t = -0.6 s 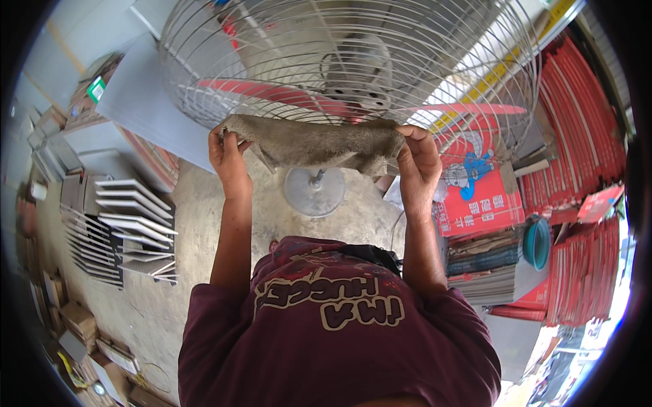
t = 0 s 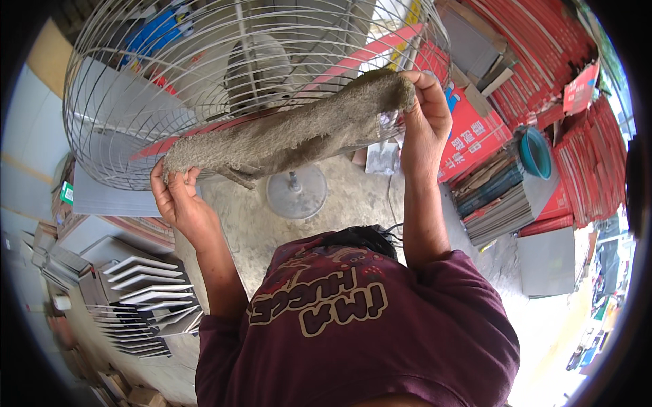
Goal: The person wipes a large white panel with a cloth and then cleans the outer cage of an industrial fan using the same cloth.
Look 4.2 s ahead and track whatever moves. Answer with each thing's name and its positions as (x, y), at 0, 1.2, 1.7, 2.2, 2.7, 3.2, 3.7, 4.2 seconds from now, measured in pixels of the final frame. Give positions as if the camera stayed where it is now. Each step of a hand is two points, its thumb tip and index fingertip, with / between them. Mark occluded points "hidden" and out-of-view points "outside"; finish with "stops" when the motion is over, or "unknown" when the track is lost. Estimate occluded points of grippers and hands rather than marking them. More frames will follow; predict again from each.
gray-brown cloth: (290, 135) (386, 130) (369, 138) (313, 161) (241, 188) (234, 209) (112, 197) (92, 153)
left hand: (170, 170)/(167, 156) (316, 144)/(313, 132) (307, 153)/(308, 147) (253, 171)/(252, 168) (184, 195)/(184, 190) (222, 213)/(227, 207) (81, 205)/(79, 197) unknown
right hand: (405, 87)/(402, 73) (452, 96)/(451, 93) (438, 115)/(436, 111) (380, 144)/(374, 139) (299, 170)/(293, 167) (230, 195)/(226, 192) (107, 175)/(100, 163) (154, 134)/(141, 110)

